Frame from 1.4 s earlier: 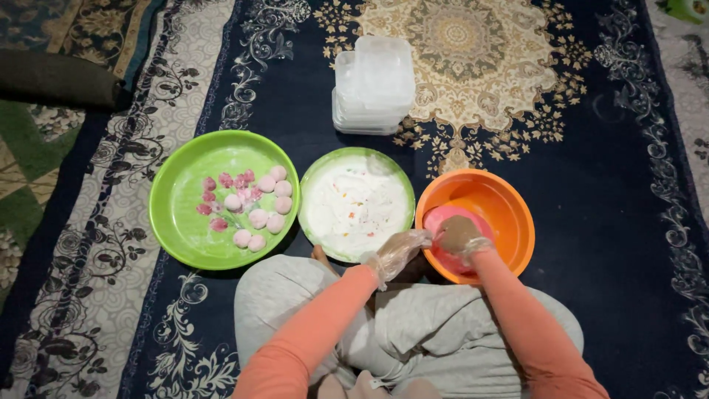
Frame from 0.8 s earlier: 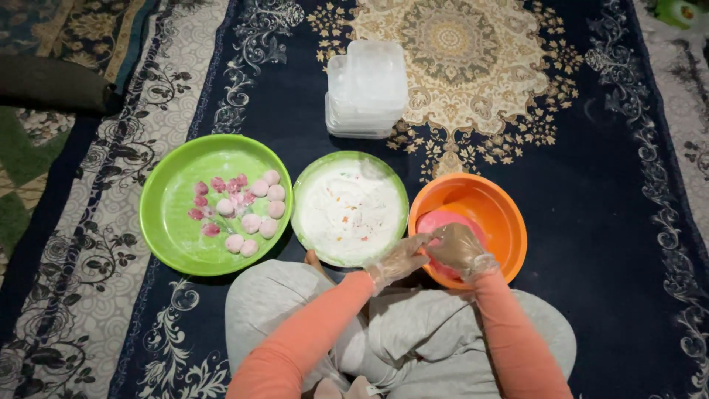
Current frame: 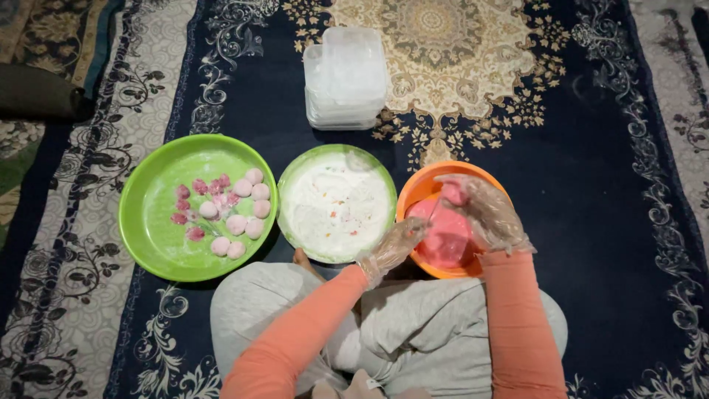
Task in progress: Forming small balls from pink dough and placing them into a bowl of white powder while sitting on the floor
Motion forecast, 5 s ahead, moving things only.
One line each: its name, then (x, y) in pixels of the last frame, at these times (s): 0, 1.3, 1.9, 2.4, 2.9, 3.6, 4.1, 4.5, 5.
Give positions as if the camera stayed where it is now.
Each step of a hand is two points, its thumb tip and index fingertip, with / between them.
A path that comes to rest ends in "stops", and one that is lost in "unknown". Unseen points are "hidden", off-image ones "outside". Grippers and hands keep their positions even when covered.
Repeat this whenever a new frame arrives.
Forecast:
small piece of pink dough: (453, 192) (389, 224) (382, 222) (395, 215) (376, 210) (378, 215) (396, 213) (391, 215) (373, 216)
left hand: (428, 229)/(431, 223) (405, 237)/(394, 204) (385, 219)/(387, 224) (376, 224)/(389, 220) (361, 221)/(377, 210) (387, 221)/(389, 213) (393, 228)/(395, 226) (382, 226)/(391, 225) (370, 209)/(379, 215)
right hand: (459, 185)/(448, 180) (398, 208)/(398, 204) (381, 209)/(380, 212) (415, 189)/(415, 184) (380, 206)/(386, 192) (374, 221)/(380, 200) (407, 192)/(408, 200) (418, 190)/(415, 202) (363, 224)/(368, 205)

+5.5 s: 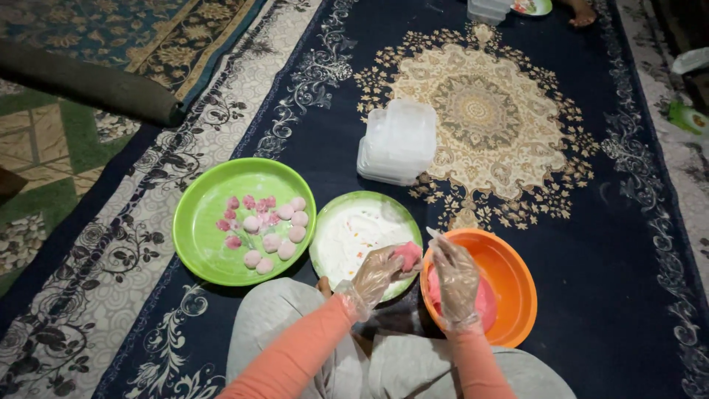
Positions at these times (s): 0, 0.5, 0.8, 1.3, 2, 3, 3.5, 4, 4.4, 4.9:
small piece of pink dough: (408, 255) (412, 264) (419, 267) (436, 266) (409, 250) (418, 260) (434, 264) (423, 258) (400, 246) (413, 259)
left hand: (412, 249)/(415, 255) (426, 268)/(425, 265) (424, 272)/(429, 274) (424, 275)/(429, 279) (412, 253)/(417, 256) (417, 261)/(417, 265) (414, 271)/(418, 272) (421, 259)/(425, 263) (412, 248)/(414, 250) (421, 265)/(422, 265)
right hand: (434, 249)/(439, 236) (413, 261)/(413, 255) (446, 252)/(442, 265) (462, 249)/(454, 253) (399, 271)/(410, 242) (422, 250)/(414, 258) (449, 242)/(442, 260) (429, 243)/(430, 247) (406, 265)/(410, 247) (406, 261)/(405, 246)

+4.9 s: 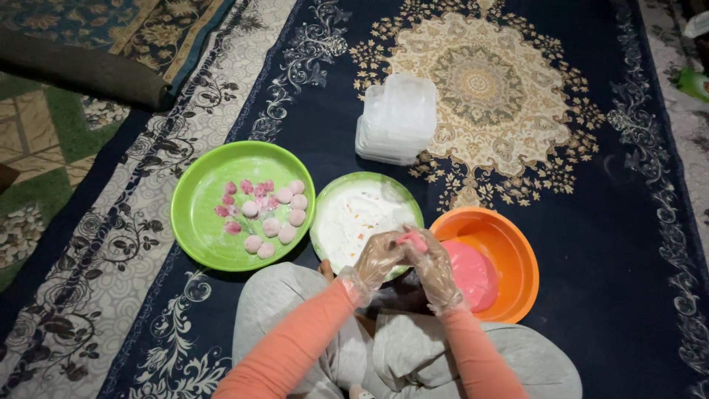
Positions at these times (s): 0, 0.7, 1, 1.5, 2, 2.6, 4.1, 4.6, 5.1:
small piece of pink dough: (412, 239) (429, 246) (436, 250) (427, 240) (402, 232) (396, 254) (373, 258) (381, 250) (391, 252)
left hand: (421, 246)/(422, 246) (423, 256)/(419, 260) (431, 266)/(425, 267) (408, 229)/(418, 240) (407, 229)/(405, 232) (404, 257)/(404, 264) (388, 250)/(390, 277) (378, 255)/(384, 255) (391, 263)/(391, 274)
right hand: (405, 242)/(404, 227) (445, 225)/(433, 232) (457, 223)/(450, 231) (415, 238)/(436, 218) (421, 234)/(435, 210) (396, 255)/(394, 250) (366, 270)/(370, 258) (375, 265)/(378, 241) (391, 243)/(389, 232)

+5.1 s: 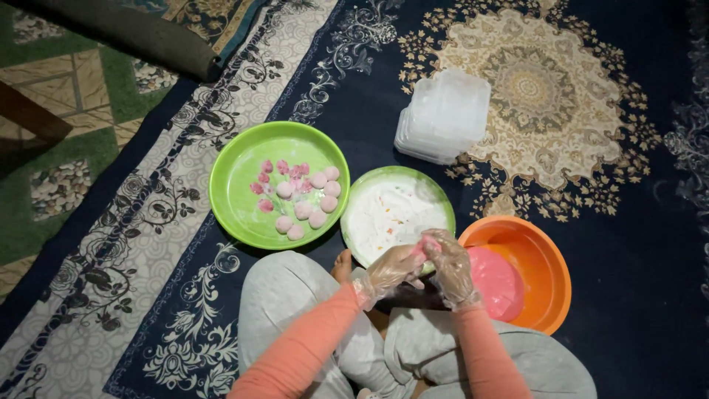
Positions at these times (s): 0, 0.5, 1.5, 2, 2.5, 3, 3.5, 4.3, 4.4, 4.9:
small piece of pink dough: (427, 246) (423, 248) (413, 243) (412, 254) (426, 255) (435, 254) (414, 246) (417, 255) (417, 255) (424, 251)
left hand: (425, 256)/(423, 268) (412, 257)/(415, 263) (413, 238)/(417, 236) (414, 251)/(415, 252) (419, 256)/(425, 266) (424, 267)/(424, 279) (406, 239)/(407, 253) (418, 253)/(422, 261) (415, 253)/(420, 261) (419, 262)/(426, 270)
right hand: (428, 237)/(426, 225) (438, 231)/(437, 237) (413, 252)/(429, 222) (395, 262)/(401, 243) (437, 237)/(436, 236) (454, 234)/(448, 236) (416, 249)/(422, 232) (401, 269)/(407, 242) (404, 264)/(406, 247) (431, 241)/(432, 242)

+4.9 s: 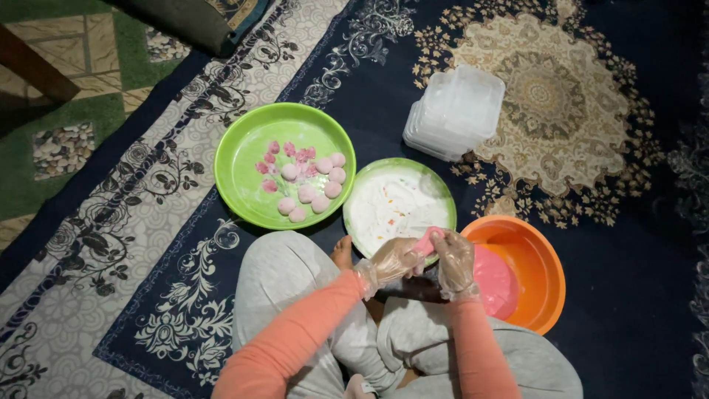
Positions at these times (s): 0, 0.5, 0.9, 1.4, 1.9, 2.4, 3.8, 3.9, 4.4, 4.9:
small piece of pink dough: (427, 242) (435, 245) (429, 238) (401, 227) (417, 241) (416, 236) (407, 225) (403, 226) (418, 240) (417, 242)
left hand: (421, 252)/(427, 260) (425, 259)/(429, 269) (421, 241)/(423, 243) (414, 234)/(411, 228) (416, 243)/(420, 240) (419, 244)/(412, 237) (407, 228)/(411, 226) (409, 230)/(410, 228) (430, 248)/(428, 241) (411, 247)/(405, 251)
right hand: (434, 233)/(435, 233) (455, 229)/(451, 236) (441, 227)/(453, 226) (416, 243)/(410, 227) (414, 246)/(418, 230) (420, 241)/(421, 230) (412, 237)/(413, 228) (414, 240)/(413, 229) (416, 241)/(418, 222) (430, 232)/(428, 236)

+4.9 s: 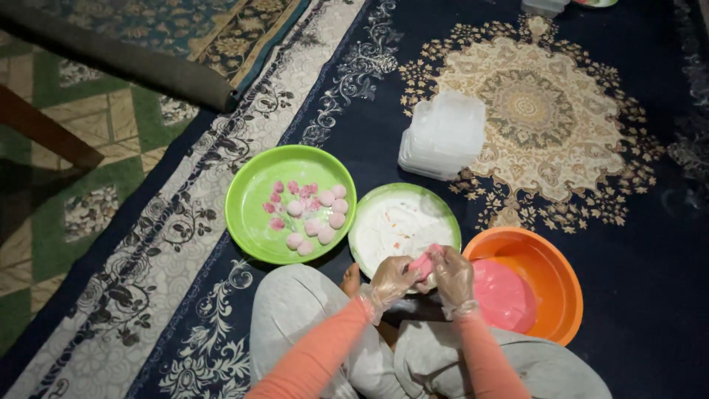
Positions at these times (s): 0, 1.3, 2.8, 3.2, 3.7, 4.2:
small piece of pink dough: (423, 263) (410, 245) (437, 266) (428, 263) (413, 251) (420, 266)
left hand: (418, 268)/(414, 273) (408, 244)/(413, 252) (426, 286)/(431, 291) (420, 253)/(424, 272) (416, 253)/(416, 258) (422, 269)/(425, 278)
right hand: (434, 252)/(433, 256) (428, 260)/(432, 244) (454, 244)/(455, 247) (436, 245)/(444, 247) (431, 262)/(425, 240) (415, 268)/(412, 257)

